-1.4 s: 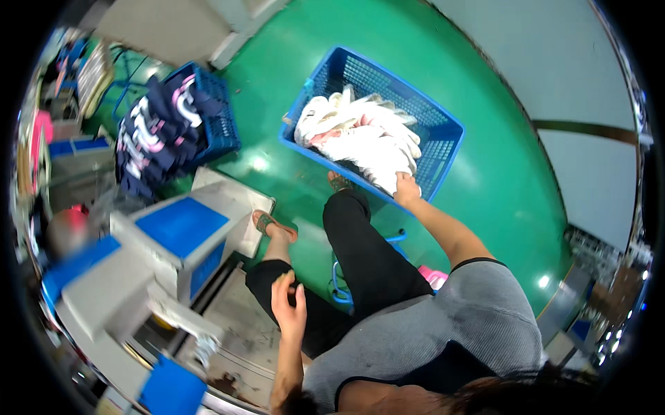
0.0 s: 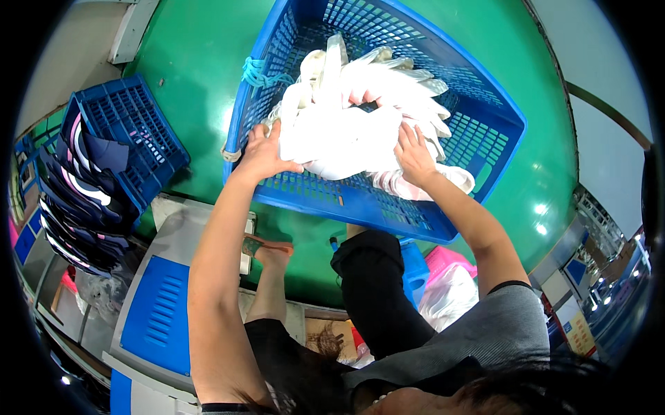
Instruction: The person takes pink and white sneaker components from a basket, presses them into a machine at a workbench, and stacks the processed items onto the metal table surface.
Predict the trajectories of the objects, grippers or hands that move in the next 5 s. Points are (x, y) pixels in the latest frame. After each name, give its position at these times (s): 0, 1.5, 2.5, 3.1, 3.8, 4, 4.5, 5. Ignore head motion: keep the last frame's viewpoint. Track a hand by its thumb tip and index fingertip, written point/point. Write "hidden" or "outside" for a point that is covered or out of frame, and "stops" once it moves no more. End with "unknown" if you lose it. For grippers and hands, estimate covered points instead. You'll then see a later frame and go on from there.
stack of pink and white sneaker uppers: (338, 140) outside (370, 411) (351, 392) (322, 384) (320, 398) outside outside
small bunch of pink and white sneaker uppers: hidden hidden hidden hidden hidden (337, 411) (298, 411) (306, 407)
right hand: (407, 161)/(398, 142) outside outside/(347, 411) (342, 397)/(310, 385) (294, 373)/(276, 343) (295, 382)/(274, 362) (274, 411)/(276, 400) (279, 409)/(278, 402)

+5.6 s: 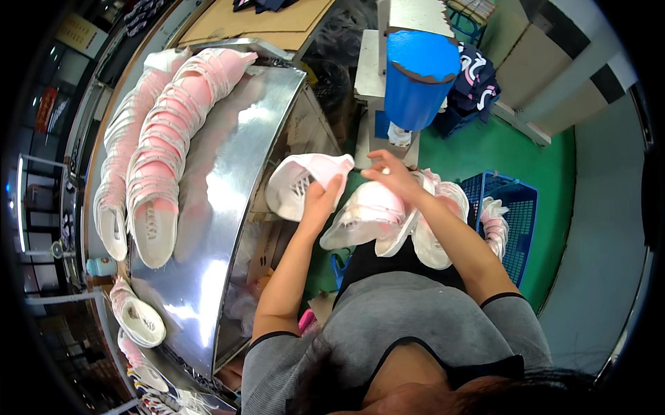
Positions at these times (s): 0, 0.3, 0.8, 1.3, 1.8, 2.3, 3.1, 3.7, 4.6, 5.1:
small bunch of pink and white sneaker uppers: (338, 199) (370, 178) (405, 173) (372, 193) (364, 172) (390, 161) (160, 267) (155, 255) stops
small bunch of pink and white sneaker uppers: (395, 237) (395, 237) (395, 237) (395, 237) (395, 237) (395, 237) (412, 196) (396, 215) (396, 199) (375, 194)
left hand: (339, 177)/(347, 181) (378, 160)/(382, 164) (382, 134)/(389, 132) (366, 210)/(366, 208) (371, 161)/(368, 151) (383, 131)/(384, 129) (164, 216)/(159, 216) (409, 243)/(410, 235) (433, 209)/(434, 207) (387, 172)/(389, 167)
right hand: (370, 170)/(374, 160) (395, 154)/(392, 154) (411, 131)/(408, 140) (419, 153)/(411, 159) (407, 157)/(405, 155) (411, 130)/(409, 139) (431, 160)/(431, 161) (430, 160)/(427, 153) (433, 191)/(425, 190) (400, 167)/(400, 171)

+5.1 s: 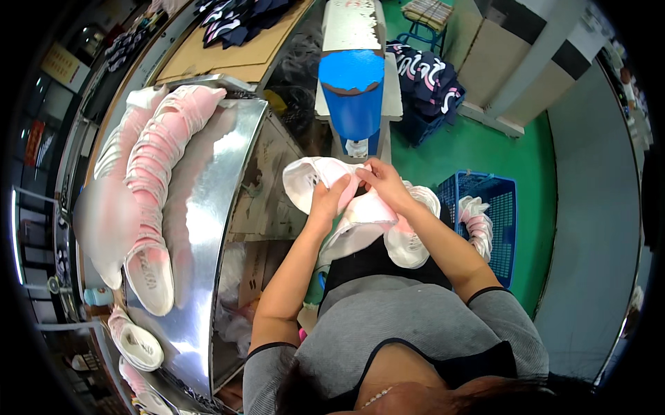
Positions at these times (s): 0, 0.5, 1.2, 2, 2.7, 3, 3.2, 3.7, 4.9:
small bunch of pink and white sneaker uppers: (338, 197) (343, 177) (316, 189) (314, 193) (151, 286) stops
small bunch of pink and white sneaker uppers: hidden hidden hidden hidden hidden (429, 217) (374, 191) (360, 199) (344, 201)
left hand: (346, 177)/(349, 173) (339, 143)/(347, 143) (347, 180)/(341, 170) (307, 175)/(316, 173) (139, 245)/(135, 244) (171, 262)/(162, 260) (351, 240)/(364, 220) (332, 188)/(348, 190) (329, 196)/(332, 197)
right hand: (359, 171)/(360, 176) (361, 144)/(362, 151) (357, 166)/(357, 165) (409, 207)/(410, 189) (411, 215)/(409, 192) (427, 184)/(424, 169) (399, 168)/(415, 144) (396, 167)/(395, 163) (395, 153)/(390, 155)

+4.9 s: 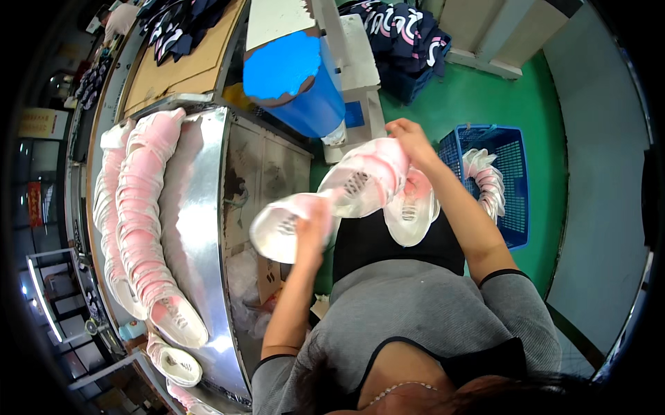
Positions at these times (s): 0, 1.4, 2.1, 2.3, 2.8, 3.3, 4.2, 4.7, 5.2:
stack of pink and white sneaker uppers: (410, 207) (410, 207) (410, 207) (410, 207) (410, 207) (412, 193) (407, 189) stops
small bunch of pink and white sneaker uppers: (338, 195) (337, 177) (293, 194) (285, 177) (313, 170) (213, 293) (192, 334) (188, 341) (188, 341)
small bunch of pink and white sneaker uppers: hidden hidden hidden hidden hidden hidden (359, 193) (325, 218) (312, 210)
left hand: (319, 196)/(324, 193) (311, 133)/(322, 126) (324, 172)/(321, 166) (315, 155)/(313, 147) (299, 138)/(313, 133) (211, 288)/(199, 269) (173, 295)/(167, 305) (343, 204)/(350, 186) (294, 201)/(307, 189)
right hand: (388, 129)/(383, 131) (345, 120)/(346, 127) (345, 148)/(345, 147) (344, 134)/(344, 134) (345, 108)/(343, 112) (421, 170)/(415, 151) (374, 156)/(378, 130) (354, 176)/(364, 136) (368, 146)/(366, 148)

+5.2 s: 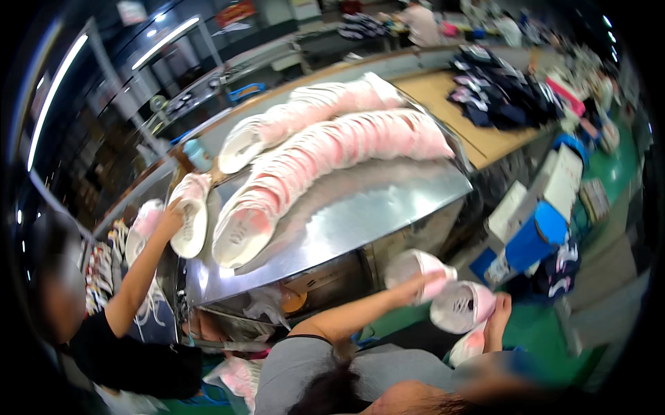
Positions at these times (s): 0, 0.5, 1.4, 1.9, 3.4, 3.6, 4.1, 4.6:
stack of pink and white sneaker uppers: (468, 347) (468, 347) (468, 347) (468, 347) (483, 309) (453, 305) (462, 320) (499, 324)
small bunch of pink and white sneaker uppers: (442, 290) (471, 270) (462, 272) (474, 263) (226, 246) stops
left hand: (445, 274)/(450, 278) (481, 268)/(479, 269) (476, 286)/(475, 278) (475, 248)/(479, 252) (488, 325)/(487, 318) (508, 318)/(498, 308) (463, 321)/(467, 326) (469, 288)/(468, 285)
right hand: (495, 294)/(493, 294) (489, 278)/(487, 281) (487, 283)/(485, 281) (508, 270)/(504, 271) (507, 313)/(515, 304) (509, 318)/(519, 310) (485, 323)/(486, 322) (500, 306)/(503, 306)

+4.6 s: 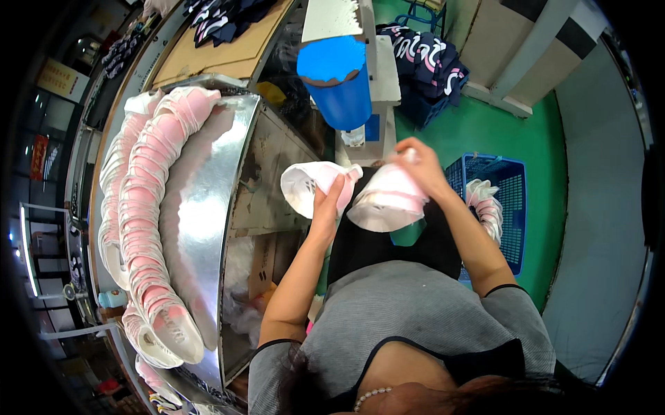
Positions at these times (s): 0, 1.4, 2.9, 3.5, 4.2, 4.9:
stack of pink and white sneaker uppers: (387, 197) (358, 181) (316, 183) (316, 152) (213, 380) hidden
curved stack of pink and white sneaker uppers: (487, 210) (487, 210) (487, 210) (487, 210) (487, 210) (500, 218)
left hand: (339, 176)/(340, 169) (373, 178)/(370, 170) (343, 173)/(337, 164) (327, 135)/(329, 132) (190, 354)/(193, 361) (310, 238)/(307, 223)
right hand: (393, 158)/(398, 153) (392, 143)/(388, 142) (357, 150)/(355, 150) (368, 123)/(367, 123) (333, 201)/(334, 204) (476, 248)/(474, 249)

